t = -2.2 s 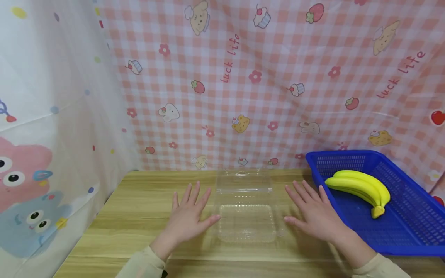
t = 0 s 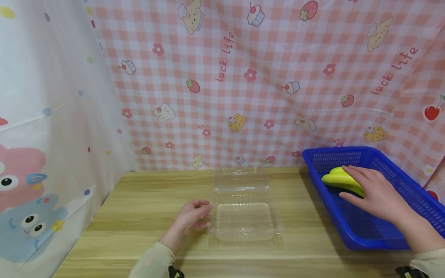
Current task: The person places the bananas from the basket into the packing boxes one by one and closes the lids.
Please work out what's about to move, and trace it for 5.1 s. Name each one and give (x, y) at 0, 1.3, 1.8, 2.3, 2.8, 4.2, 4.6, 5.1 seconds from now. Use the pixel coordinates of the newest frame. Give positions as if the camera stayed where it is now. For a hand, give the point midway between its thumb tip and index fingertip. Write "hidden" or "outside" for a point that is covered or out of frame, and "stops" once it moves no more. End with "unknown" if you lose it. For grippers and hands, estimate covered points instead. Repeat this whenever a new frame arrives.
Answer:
right hand: (335, 180) (346, 165) (343, 160) (338, 158) (334, 163) (334, 177) (335, 176) (335, 173)

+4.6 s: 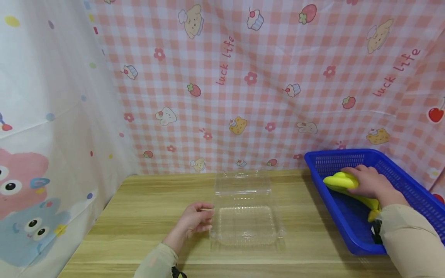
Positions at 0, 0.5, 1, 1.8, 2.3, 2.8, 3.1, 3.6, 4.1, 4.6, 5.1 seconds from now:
bunch of yellow bananas: (351, 184) (351, 180) (351, 175) (346, 168) (334, 163) (321, 164) (311, 166) (292, 171) (273, 181) (255, 191) (246, 200)
right hand: (337, 179) (338, 176) (338, 171) (331, 163) (321, 160) (308, 161) (297, 163) (281, 167) (263, 177) (246, 186) (238, 195)

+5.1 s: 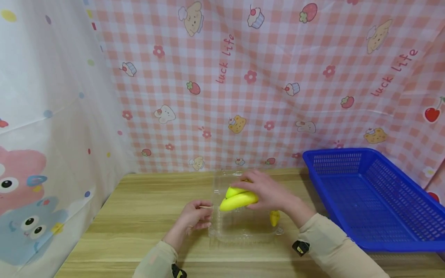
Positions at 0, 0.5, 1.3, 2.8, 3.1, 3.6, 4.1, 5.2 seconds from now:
bunch of yellow bananas: (245, 198) (242, 206) (239, 213) (244, 211) stops
left hand: (212, 204) (212, 204) (212, 204) (212, 204) (209, 200) (208, 190) (207, 182) (210, 182)
right hand: (237, 193) (234, 201) (230, 208) (242, 195) (251, 188) (264, 177) (271, 172) (267, 176)

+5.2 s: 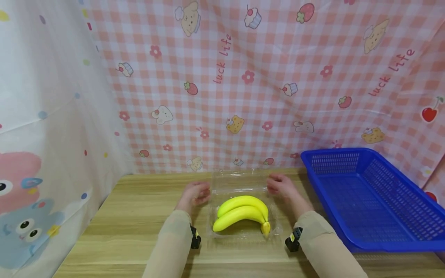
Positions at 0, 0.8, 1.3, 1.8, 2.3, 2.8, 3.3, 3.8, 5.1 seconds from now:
clear plastic clamshell box: (241, 205) (241, 202) (241, 197) (242, 196) (241, 197) (242, 201) (243, 204) (243, 210) (243, 213)
left hand: (208, 183) (211, 180) (211, 176) (210, 176) (209, 178) (209, 182) (208, 186) (207, 192) (208, 199)
right hand: (266, 177) (264, 178) (265, 173) (266, 173) (268, 175) (269, 179) (270, 183) (272, 190) (272, 196)

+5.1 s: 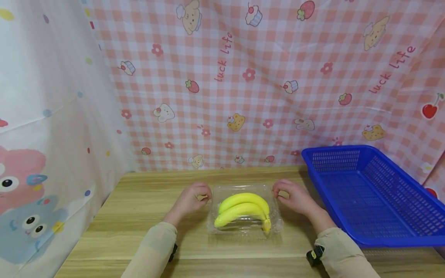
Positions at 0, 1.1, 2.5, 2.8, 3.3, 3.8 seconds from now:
left hand: (209, 196) (209, 200) (209, 211) (210, 214) (212, 216) (211, 218)
right hand: (273, 194) (275, 196) (276, 208) (275, 210) (273, 214) (273, 216)

